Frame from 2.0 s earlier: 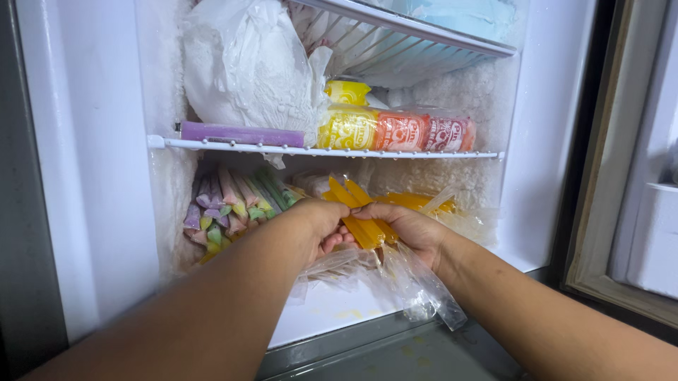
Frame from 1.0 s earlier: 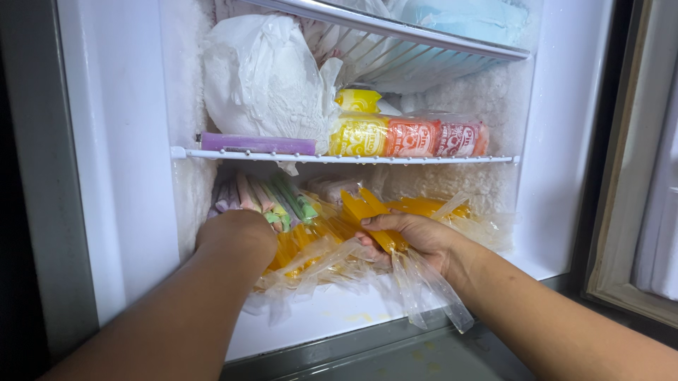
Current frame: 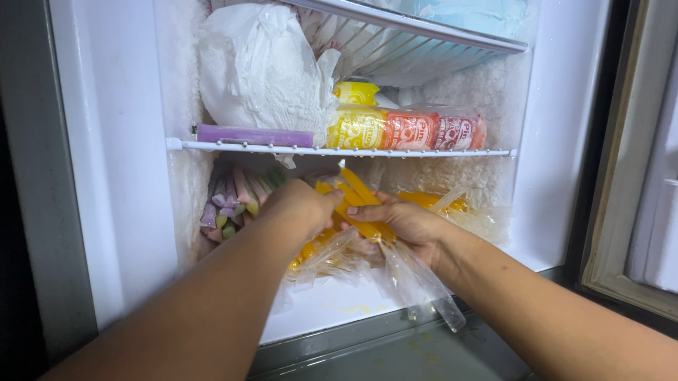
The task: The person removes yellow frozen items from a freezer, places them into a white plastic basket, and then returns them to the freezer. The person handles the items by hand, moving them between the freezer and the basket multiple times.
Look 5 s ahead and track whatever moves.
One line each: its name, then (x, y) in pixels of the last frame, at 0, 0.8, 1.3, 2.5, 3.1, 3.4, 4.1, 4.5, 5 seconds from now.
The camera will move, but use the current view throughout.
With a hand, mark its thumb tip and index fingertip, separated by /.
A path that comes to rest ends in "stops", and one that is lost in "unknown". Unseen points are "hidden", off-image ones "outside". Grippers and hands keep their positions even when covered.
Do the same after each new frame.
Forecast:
bunch of yellow ice pops: (360, 207) (359, 218) (362, 217) (362, 217) (362, 217) (344, 218) (341, 208) (340, 210) (335, 208)
left hand: (339, 198)/(322, 222) (267, 208)/(255, 204) (266, 225)/(251, 218) (265, 217)/(251, 220) (318, 199)/(302, 217) (335, 206)/(331, 222) (285, 219)/(278, 225) (292, 278)/(259, 265) (296, 244)/(276, 245)
right hand: (350, 212)/(343, 200) (354, 219)/(356, 214) (357, 214)/(350, 219) (359, 212)/(345, 222) (358, 213)/(348, 222) (338, 214)/(331, 219) (344, 219)/(332, 218) (344, 216)/(334, 215) (340, 213)/(335, 210)

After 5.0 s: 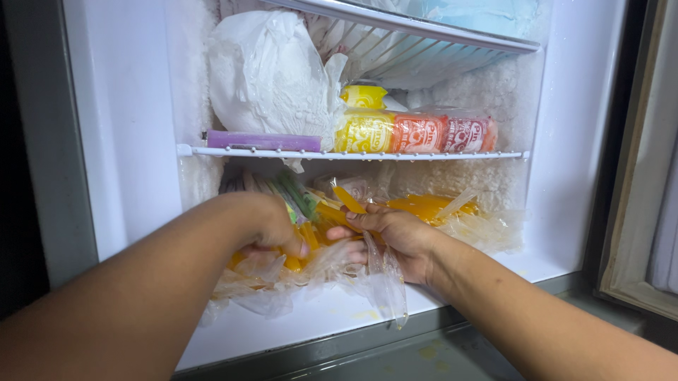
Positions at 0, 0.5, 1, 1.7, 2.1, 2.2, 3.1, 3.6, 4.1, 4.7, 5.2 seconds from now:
bunch of yellow ice pops: (345, 210) (331, 212) (346, 228) (319, 217) (295, 240) (295, 240) hidden hidden hidden hidden hidden
left hand: (307, 245)/(286, 247) (310, 205)/(315, 210) (289, 232)/(279, 218) (329, 208)/(316, 218) (274, 234)/(271, 215) (269, 238)/(273, 210) (387, 211)/(376, 224) (503, 248)/(508, 258) outside outside outside
right hand: (351, 215)/(345, 211) (325, 203)/(321, 209) (351, 218)/(331, 221) (343, 169)/(305, 199) (344, 171)/(310, 211) (346, 172)/(312, 211) (414, 180)/(392, 190) (536, 223)/(516, 228) outside outside outside

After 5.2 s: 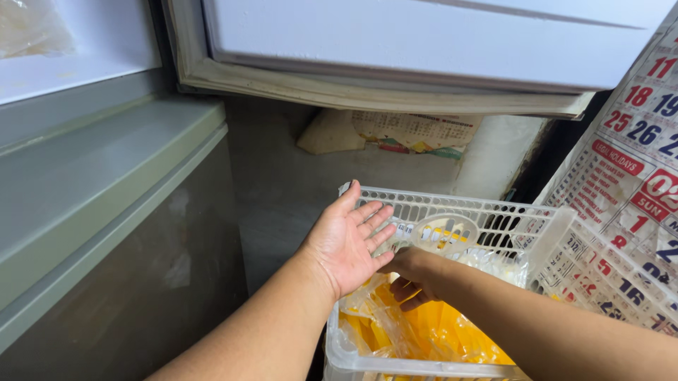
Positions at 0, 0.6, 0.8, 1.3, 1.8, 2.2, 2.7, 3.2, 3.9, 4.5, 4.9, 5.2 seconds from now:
bunch of yellow ice pops: hidden (407, 219) (378, 221) (364, 227) (366, 225) (370, 227) (373, 225) (370, 226) (367, 228) (374, 229) (381, 234) (384, 237)
yellow ice pop: hidden hidden hidden hidden hidden (404, 281) (398, 214) (378, 225) (375, 227) hidden hidden hidden
yellow ice pop: hidden hidden hidden hidden hidden hidden hidden hidden (444, 289) (398, 231) (393, 236) (398, 242)
left hand: (353, 183)/(384, 204) (350, 184)/(384, 216) (359, 190)/(396, 210) (359, 197)/(380, 203) (357, 194)/(381, 206) (358, 194)/(380, 207) (359, 198)/(381, 204) (361, 206)/(376, 206) (362, 202)/(377, 205) (378, 201)/(397, 204) (374, 210)/(393, 210) (375, 208)/(394, 214)
right hand: (382, 266)/(387, 273) (420, 238)/(418, 235) (396, 236)/(395, 232) (398, 228)/(393, 237) (374, 284)/(365, 268) (403, 272)/(402, 267) (401, 231)/(411, 218) (422, 210)/(410, 218) (407, 267)/(407, 261) (392, 191)/(395, 204) (391, 264)/(390, 263) (392, 283)/(390, 277)

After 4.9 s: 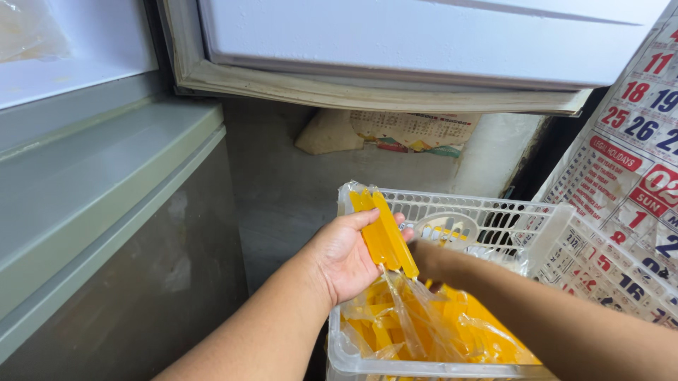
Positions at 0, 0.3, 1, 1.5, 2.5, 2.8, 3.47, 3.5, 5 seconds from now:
bunch of yellow ice pops: (382, 233) (386, 236) (387, 229) (382, 223) (370, 228) (370, 227) (373, 222) stops
yellow ice pop: hidden hidden hidden hidden (419, 230) (429, 194) (385, 211) (386, 209) hidden
left hand: (375, 209)/(394, 209) (377, 208)/(395, 213) (381, 205)/(406, 209) (390, 214)/(398, 211) (379, 209)/(387, 208) (379, 203)/(396, 209) (386, 208)/(399, 207) (388, 208)/(402, 207) (391, 202)/(401, 206)
right hand: (393, 262)/(392, 262) (394, 282)/(392, 276) (406, 233)/(403, 220) (426, 201)/(413, 211) (415, 246)/(414, 232) (435, 215)/(436, 191) (420, 251)/(414, 237) (414, 266)/(408, 249) (434, 231)/(415, 198)

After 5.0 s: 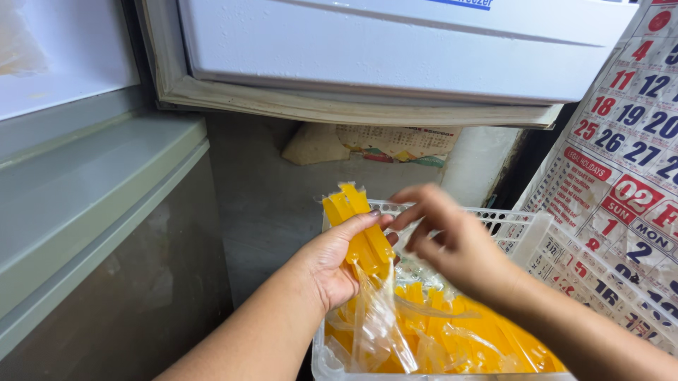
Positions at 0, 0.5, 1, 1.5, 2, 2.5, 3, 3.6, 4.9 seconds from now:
bunch of yellow ice pops: (360, 231) (363, 235) (362, 235) (366, 239) (368, 237) (369, 235) (365, 235) (369, 238) (377, 242)
yellow ice pop: hidden hidden hidden (435, 226) (409, 227) (391, 213) hidden hidden hidden
right hand: (418, 243)/(399, 210) (410, 307)/(407, 304) (405, 303)/(403, 285) (418, 233)/(414, 216) (394, 236)/(379, 229) (367, 215)/(376, 160) (397, 200)/(398, 207) (425, 320)/(417, 307) (375, 180)/(380, 186)

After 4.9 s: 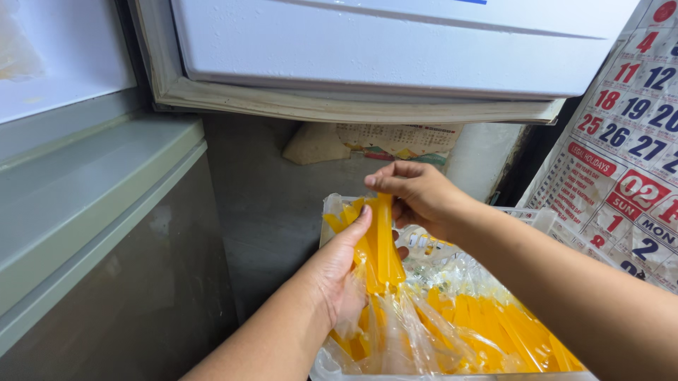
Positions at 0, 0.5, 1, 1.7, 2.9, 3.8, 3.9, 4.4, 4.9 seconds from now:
bunch of yellow ice pops: (373, 242) (374, 246) (374, 247) (372, 245) (372, 247) (372, 247) (370, 247) (351, 233) (281, 178)
yellow ice pop: hidden hidden hidden hidden hidden (424, 234) (408, 230) (379, 221) (313, 163)
left hand: (367, 209)/(392, 221) (388, 230)/(394, 234) (388, 230)/(395, 234) (379, 224)/(390, 233) (386, 232)/(395, 235) (387, 234)/(391, 233) (381, 229)/(392, 226) (349, 213)/(368, 205) (280, 148)/(304, 152)
right hand: (371, 179)/(376, 186) (419, 266)/(413, 268) (426, 321)/(421, 319) (423, 233)/(422, 231) (441, 312)/(420, 308) (421, 206)/(407, 194) (407, 202)/(395, 181) (364, 187)/(362, 192) (312, 152)/(306, 154)

